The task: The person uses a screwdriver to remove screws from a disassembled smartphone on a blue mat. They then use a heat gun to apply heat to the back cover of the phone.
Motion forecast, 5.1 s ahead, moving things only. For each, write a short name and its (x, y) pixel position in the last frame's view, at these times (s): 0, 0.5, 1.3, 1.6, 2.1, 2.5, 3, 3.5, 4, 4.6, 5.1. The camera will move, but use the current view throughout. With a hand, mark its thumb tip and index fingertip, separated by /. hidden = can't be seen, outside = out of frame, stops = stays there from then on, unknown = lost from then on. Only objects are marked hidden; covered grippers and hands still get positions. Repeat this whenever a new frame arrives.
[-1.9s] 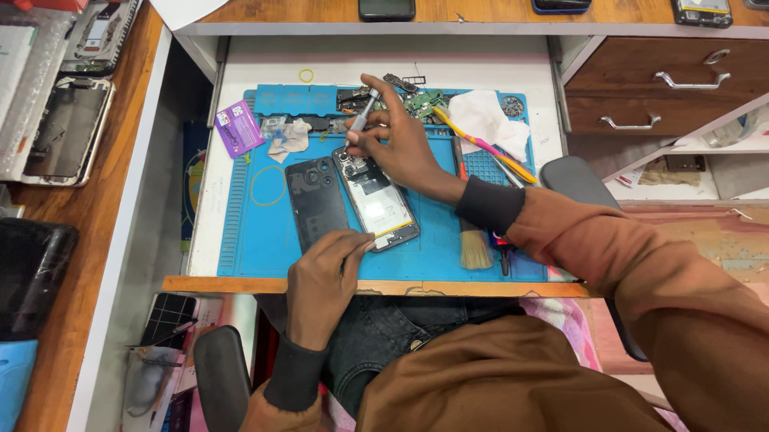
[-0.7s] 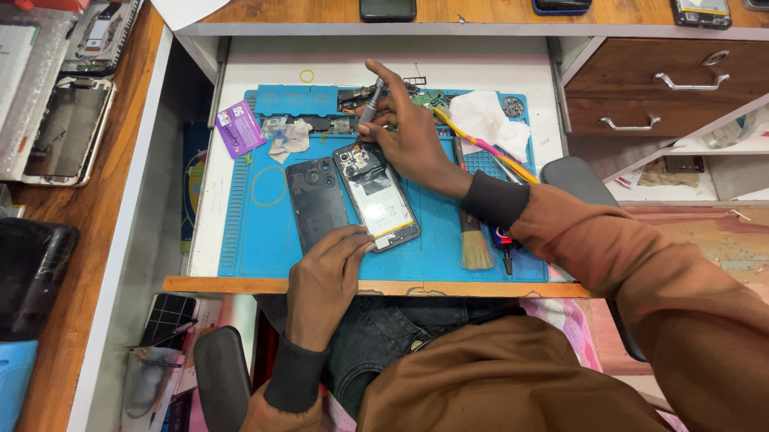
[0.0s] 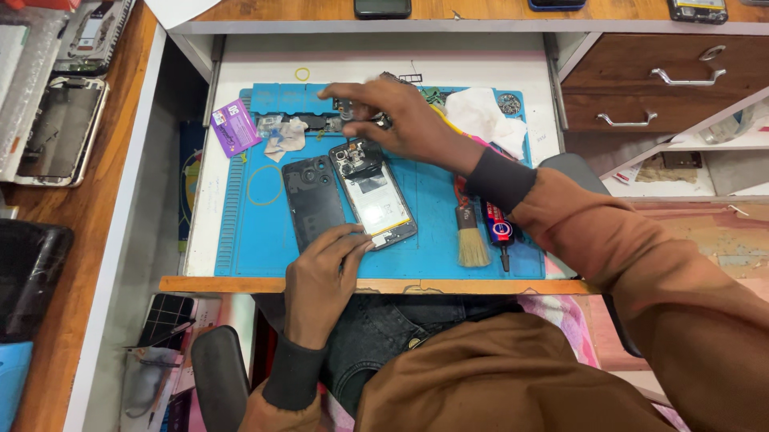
small silver precision screwdriver: (346, 116) (350, 119) (343, 131) (368, 120) (340, 180) (344, 190) (384, 115) (394, 109) (382, 127) (385, 122) (377, 127)
left hand: (366, 245)/(366, 235) (372, 248)/(366, 241) (368, 245)/(368, 238) (315, 224)/(318, 221) (330, 231)/(322, 227) (331, 231)/(326, 227) (355, 238)/(322, 204) (333, 239)/(344, 217) (338, 236)/(340, 223) (323, 224)/(313, 230) (297, 228)/(291, 204)
right hand: (347, 136)/(325, 97) (346, 137)/(330, 95) (339, 150)/(318, 105) (359, 139)/(367, 74) (340, 195)/(334, 128) (346, 204)/(334, 144) (380, 133)/(387, 65) (390, 123)/(388, 69) (376, 141)/(359, 92) (383, 139)/(365, 92) (383, 134)/(351, 96)

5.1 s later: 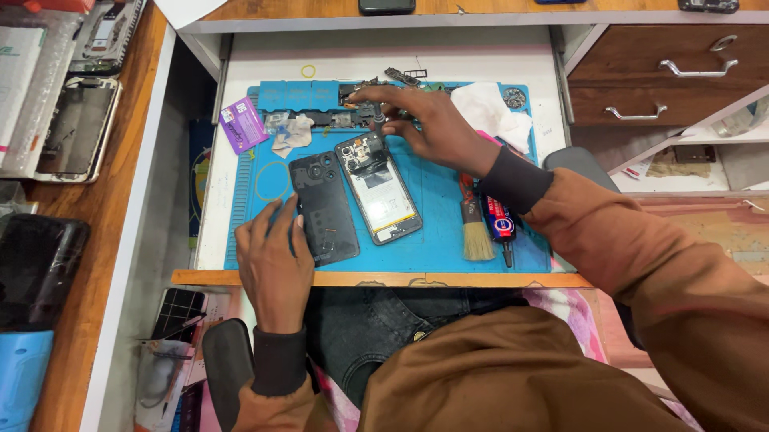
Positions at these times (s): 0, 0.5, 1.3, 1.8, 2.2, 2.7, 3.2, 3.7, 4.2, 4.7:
small silver precision screwdriver: (379, 121) (380, 119) (369, 143) (382, 144) (373, 173) (372, 187) (372, 200) (373, 199) (375, 197) (376, 192)
left hand: (300, 222)/(294, 198) (301, 219)/(297, 207) (305, 206)/(305, 208) (318, 215)/(315, 220) (345, 226)/(340, 222) (350, 228)/(344, 223) (346, 228)/(343, 220) (346, 228)/(341, 219) (346, 229)/(342, 219) (338, 225)/(336, 216)
right hand: (385, 128)/(353, 91) (392, 122)/(360, 84) (369, 149)/(367, 94) (383, 147)/(381, 96) (372, 182)/(367, 124) (376, 204)/(368, 141) (377, 218)/(366, 170) (377, 212)/(368, 166) (379, 210)/(370, 162) (383, 207)/(377, 151)

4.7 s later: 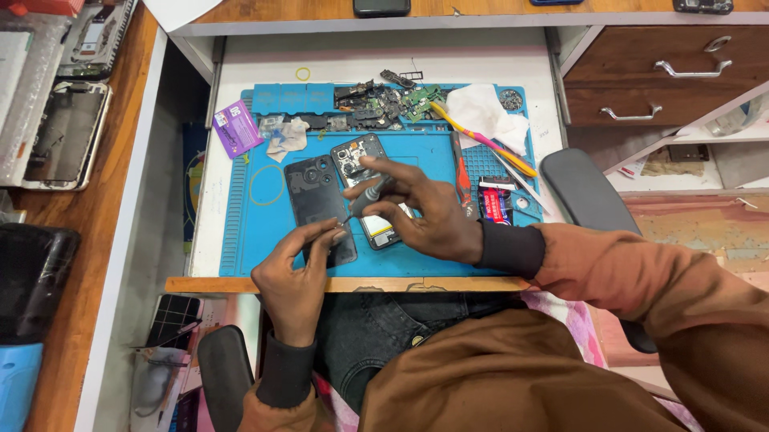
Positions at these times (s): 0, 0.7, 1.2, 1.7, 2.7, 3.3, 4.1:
small silver precision screwdriver: (368, 196) (354, 113) (343, 125) (326, 129) (328, 131) (323, 134) (349, 151)
right hand: (375, 210)/(367, 154) (348, 128)/(343, 72) (342, 140)/(330, 87) (324, 127)/(283, 103) (330, 149)/(296, 112) (324, 145)/(288, 116) (345, 170)/(347, 99)

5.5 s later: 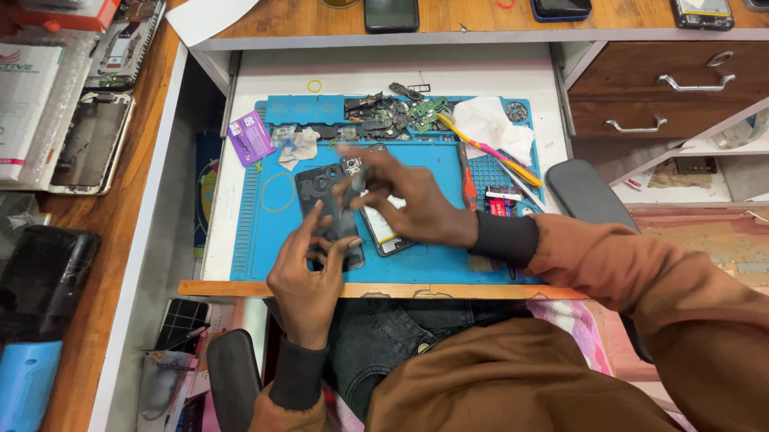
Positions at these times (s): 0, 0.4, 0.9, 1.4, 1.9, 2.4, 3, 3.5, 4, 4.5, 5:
small silver precision screwdriver: (354, 184) (372, 142) (373, 143) (362, 154) (363, 153) (368, 153) (373, 155) (373, 154) (376, 154) (403, 119) (441, 191)
black phone back cover: (329, 218) (329, 218) (329, 218) (329, 218) (329, 218) (332, 216) (334, 216) (335, 217) (314, 213) (302, 212) (260, 213)
left hand: (350, 239)/(322, 210) (334, 232)/(330, 226) (337, 234)/(333, 226) (342, 236)/(336, 226) (345, 236)/(338, 229) (346, 231)/(303, 226) (369, 239)/(303, 225) (347, 220)/(333, 209) (347, 238)/(311, 205) (330, 227)/(298, 198) (289, 219)/(248, 195)
right hand: (364, 195)/(343, 147) (371, 158)/(366, 99) (375, 159)/(359, 105) (363, 171)/(328, 129) (364, 162)/(330, 129) (364, 166)/(335, 135) (370, 166)/(340, 137) (364, 171)/(340, 134) (364, 170)/(343, 134) (385, 136)/(379, 84) (421, 191)/(412, 157)

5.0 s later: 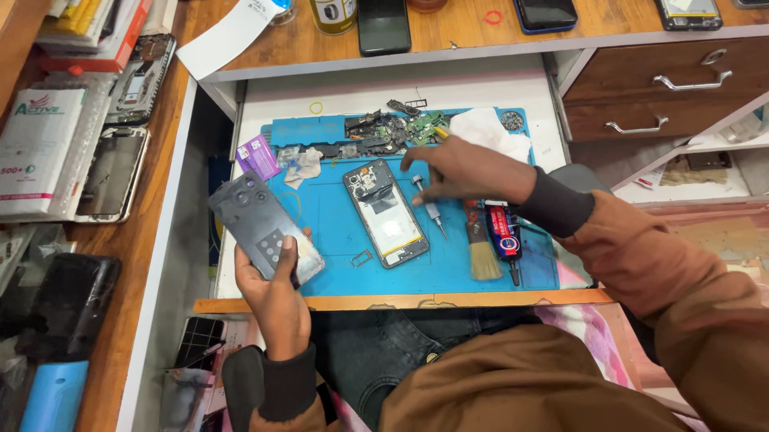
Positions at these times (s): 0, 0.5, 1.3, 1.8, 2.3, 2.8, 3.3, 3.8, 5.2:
black phone back cover: (264, 233) (264, 249) (361, 248) (372, 251) (381, 245) (369, 234) (378, 248) (388, 246) (256, 249)
blue electric tool with thin metal tip: (55, 398) (55, 398) (55, 398) (120, 388) (162, 382) (408, 302) (432, 224) (420, 223) (417, 274)
left hand: (292, 237)/(253, 217) (248, 242)/(268, 221) (347, 262)/(342, 223) unknown
right hand: (417, 203)/(408, 171) (511, 43)/(516, 30) (382, 272)/(361, 260) (390, 265)/(375, 254) (394, 252)/(415, 256) (406, 255)/(383, 259) (429, 198)/(405, 202) (401, 252)/(412, 206) (404, 290)/(386, 265)

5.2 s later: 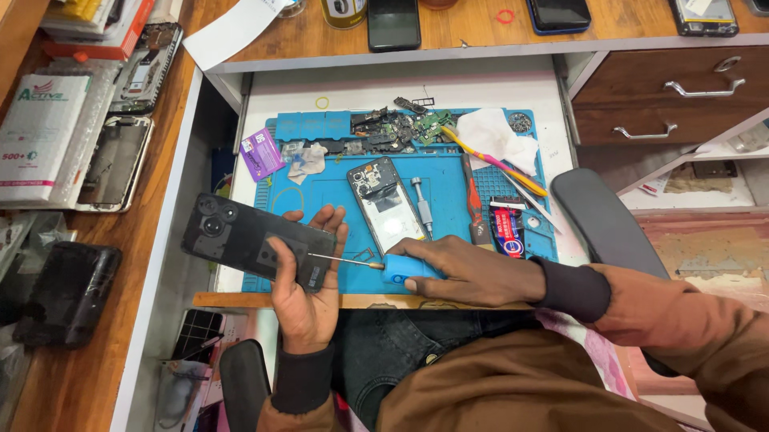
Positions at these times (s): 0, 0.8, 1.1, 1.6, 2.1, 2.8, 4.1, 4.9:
black phone back cover: (258, 242) (247, 247) (248, 249) (250, 251) (244, 271) (237, 273) (257, 252) (261, 256)
blue electric tool with thin metal tip: (421, 271) (424, 269) (428, 263) (430, 265) (428, 260) (433, 262) (428, 254) (423, 262)
left hand: (274, 242)/(300, 217) (259, 249)/(285, 219) (257, 250)/(284, 219) (260, 252)/(283, 221) (323, 247)/(277, 228) (297, 241)/(266, 224) (296, 236)/(301, 213) (289, 241)/(299, 214)
right hand: (406, 287)/(388, 262) (411, 287)/(392, 252) (413, 283)/(395, 248) (413, 283)/(395, 252) (409, 278)/(396, 244) (430, 269)/(390, 229) (425, 270)/(391, 207) (430, 290)/(388, 216)

